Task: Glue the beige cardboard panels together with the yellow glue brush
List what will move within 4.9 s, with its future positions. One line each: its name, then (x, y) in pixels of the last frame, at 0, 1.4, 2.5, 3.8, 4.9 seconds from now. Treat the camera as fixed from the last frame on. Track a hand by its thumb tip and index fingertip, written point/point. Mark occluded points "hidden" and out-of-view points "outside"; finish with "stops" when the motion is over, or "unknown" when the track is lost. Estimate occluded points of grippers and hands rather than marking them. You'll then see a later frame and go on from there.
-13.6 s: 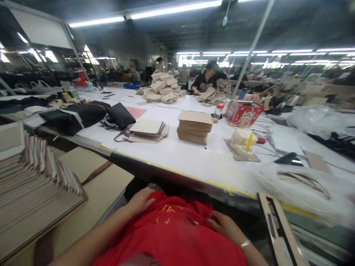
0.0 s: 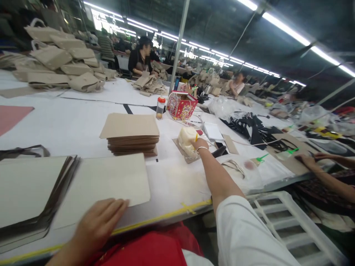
yellow glue brush: (197, 137) (201, 125) (143, 94) (170, 128) (159, 190)
tan cardboard panel: (130, 126) (130, 126) (130, 126) (134, 125) (134, 179)
right hand: (191, 142)/(196, 143) (199, 128)/(199, 128) (147, 102)/(149, 106) (169, 127)/(169, 126) (161, 181)/(167, 177)

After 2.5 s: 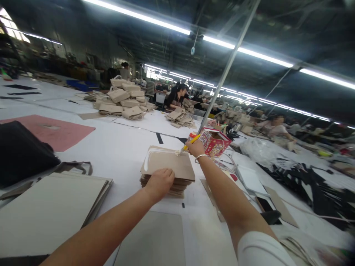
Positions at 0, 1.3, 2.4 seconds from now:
yellow glue brush: (191, 142) (222, 191) outside
tan cardboard panel: (168, 163) (174, 168) (165, 242)
left hand: (171, 179)/(173, 178) (173, 170)/(171, 171) (117, 260)/(124, 244)
right hand: (186, 144)/(187, 147) (218, 185)/(215, 181) (199, 261)/(206, 255)

